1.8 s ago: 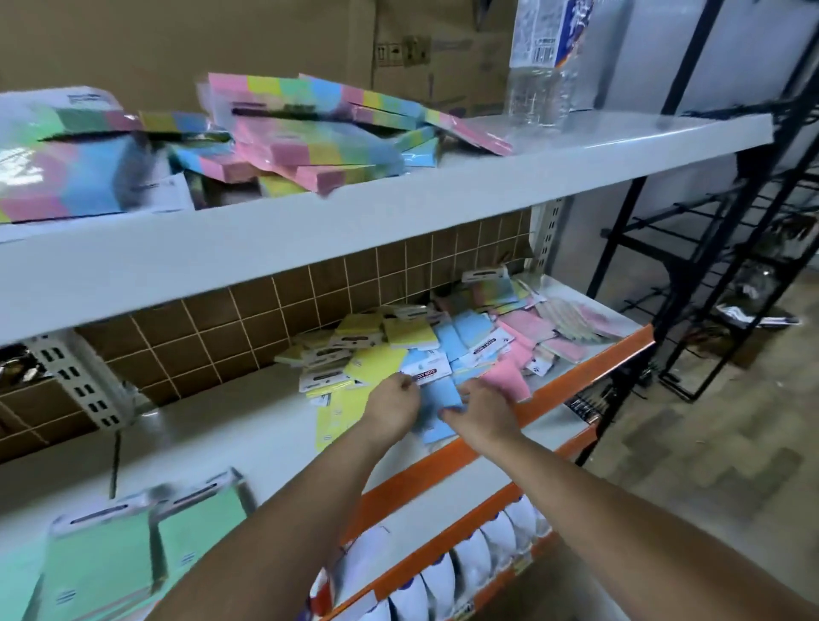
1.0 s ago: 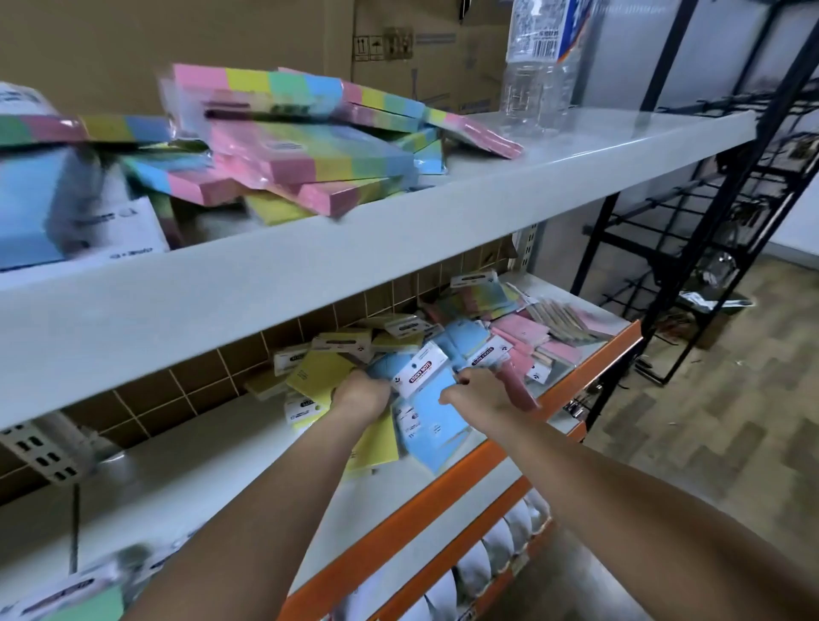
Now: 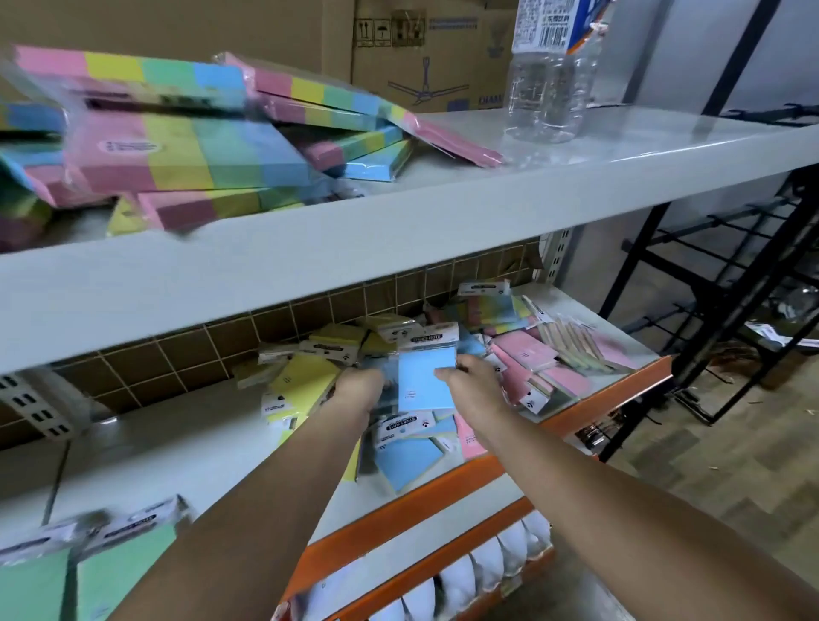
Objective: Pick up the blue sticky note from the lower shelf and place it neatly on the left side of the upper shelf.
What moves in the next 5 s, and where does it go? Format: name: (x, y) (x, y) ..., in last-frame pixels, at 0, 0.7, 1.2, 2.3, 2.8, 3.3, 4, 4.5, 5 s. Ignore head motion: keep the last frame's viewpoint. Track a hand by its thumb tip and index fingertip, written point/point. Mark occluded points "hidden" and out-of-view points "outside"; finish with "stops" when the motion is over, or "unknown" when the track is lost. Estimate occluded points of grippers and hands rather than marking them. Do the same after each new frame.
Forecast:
blue sticky note packs: (426, 375) (357, 400) (346, 417) (141, 550) outside outside outside outside outside
left hand: (382, 383)/(382, 380) (345, 404)/(328, 399) (336, 421)/(317, 418) (108, 582)/(94, 580) outside outside outside outside outside
right hand: (439, 374)/(435, 377) (420, 356)/(451, 351) (428, 372)/(437, 368) (157, 524)/(198, 487) outside outside outside outside outside

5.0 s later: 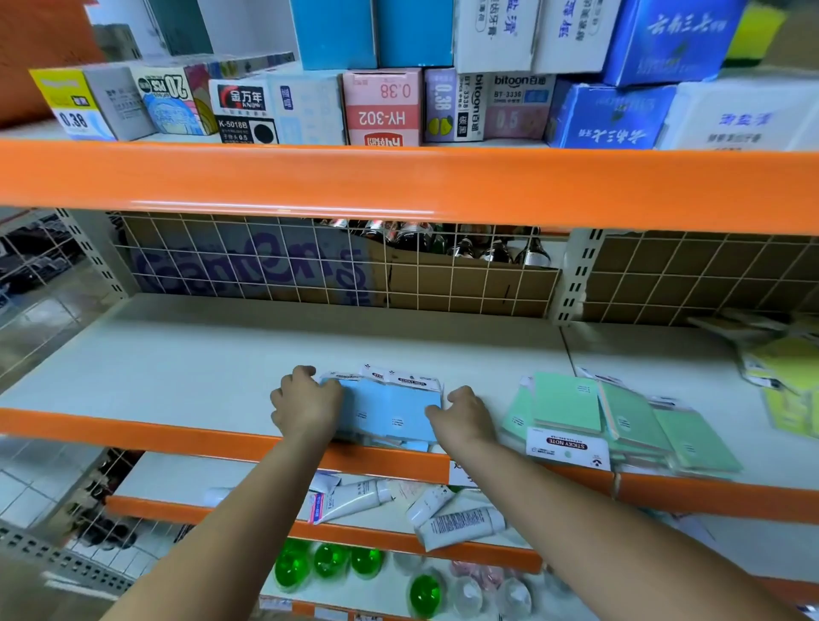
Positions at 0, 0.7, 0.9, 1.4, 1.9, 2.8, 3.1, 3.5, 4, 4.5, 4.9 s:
blue sticky note packs: (388, 407) (367, 403) stops
left hand: (323, 381)/(308, 370) (587, 358)/(573, 346) (685, 366)/(672, 359) outside outside outside outside outside outside outside outside
right hand: (434, 404)/(450, 398) (635, 375)/(634, 363) (750, 388)/(744, 377) outside outside outside outside outside outside outside outside

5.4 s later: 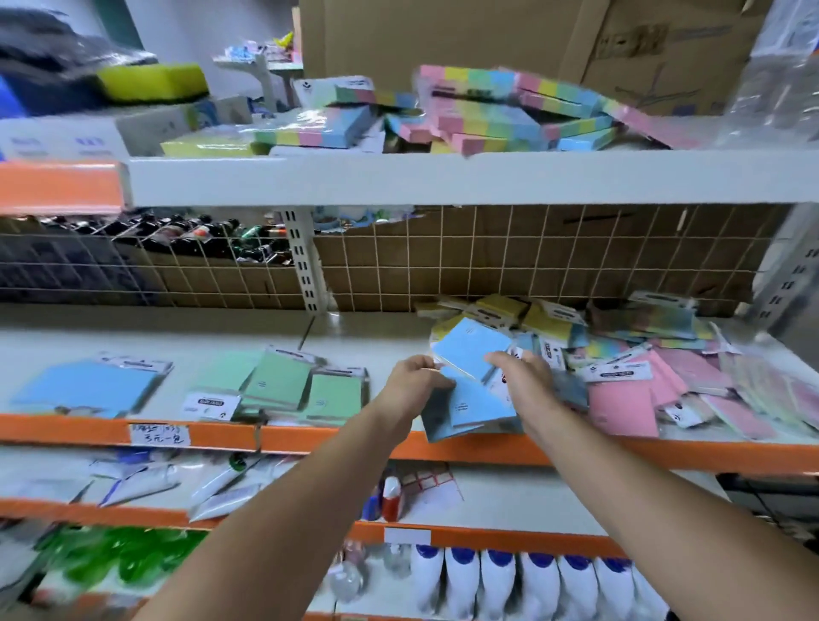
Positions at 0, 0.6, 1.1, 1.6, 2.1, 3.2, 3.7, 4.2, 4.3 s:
blue sticky note packs: (466, 403) (305, 408) (128, 388) (54, 373) (70, 373) (88, 370) stops
blue sticky note pack: (475, 348) (326, 353) (190, 339) (136, 364) (138, 383) (120, 385) (128, 386) stops
left hand: (452, 384)/(443, 375) (289, 393)/(281, 381) (109, 371)/(125, 350) (32, 359)/(33, 350) (57, 355)/(51, 358) (84, 353)/(73, 361) (92, 357)/(77, 352) (74, 349)/(63, 344) (72, 347)/(60, 342)
right hand: (484, 354)/(489, 357) (346, 354)/(361, 348) (218, 332)/(217, 321) (152, 345)/(152, 340) (150, 354)/(152, 350) (71, 389)/(141, 368) (80, 394)/(141, 363) (92, 388)/(144, 365) (94, 386)/(145, 362)

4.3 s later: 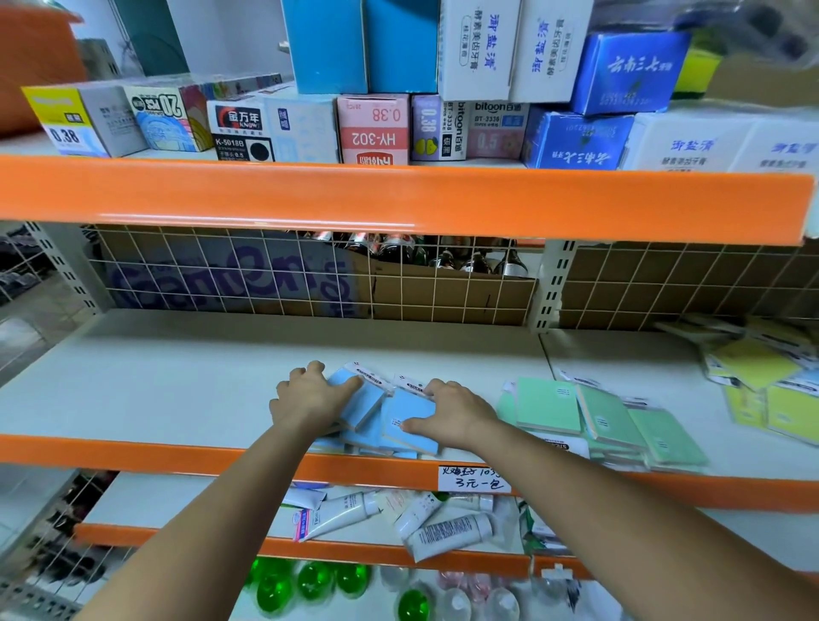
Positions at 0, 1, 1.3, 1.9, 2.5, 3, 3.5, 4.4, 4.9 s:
left hand: (356, 374)/(320, 364) (588, 367)/(574, 370) (738, 398)/(713, 396) outside outside outside outside/(795, 368) outside outside
right hand: (402, 422)/(424, 390) (616, 389)/(609, 369) (772, 415)/(763, 395) outside outside outside outside outside outside

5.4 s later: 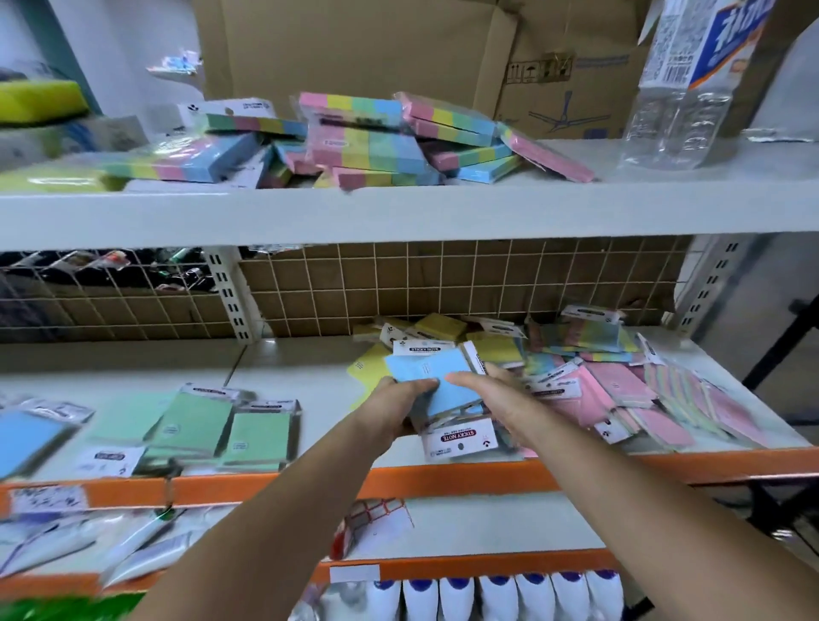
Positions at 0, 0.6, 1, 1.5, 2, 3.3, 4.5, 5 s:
bunch of blue sticky note packs: (440, 387) (339, 390) (204, 394) (28, 410) outside outside outside outside
left hand: (443, 381)/(425, 383) (329, 390)/(316, 390) (170, 386)/(187, 388) outside/(1, 406) outside outside outside outside
right hand: (438, 372)/(466, 364) (335, 381)/(360, 372) (185, 387)/(210, 382) outside/(80, 381) outside outside/(9, 427) outside outside

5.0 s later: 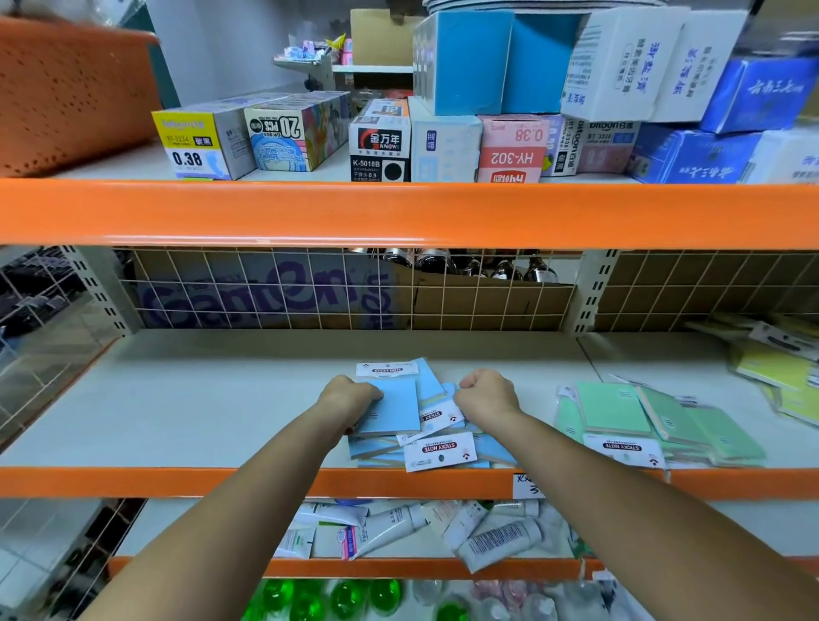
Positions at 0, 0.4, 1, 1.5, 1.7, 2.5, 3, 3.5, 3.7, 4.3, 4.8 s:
bunch of blue sticky note packs: (395, 407) (398, 411) (404, 414) (411, 405) (411, 407) (425, 396) (425, 396) (425, 396) (425, 396) hidden hidden
left hand: (377, 390)/(366, 392) (383, 400)/(363, 399) (391, 389)/(372, 390) (391, 380)/(374, 388) (381, 384)/(366, 395) (423, 356)/(408, 358) (594, 372)/(588, 377) outside outside outside outside
right hand: (464, 397)/(458, 389) (474, 390)/(472, 390) (462, 394)/(468, 407) (481, 409)/(495, 413) (491, 415)/(501, 421) (504, 397)/(515, 409) (659, 403)/(669, 417) outside outside outside outside

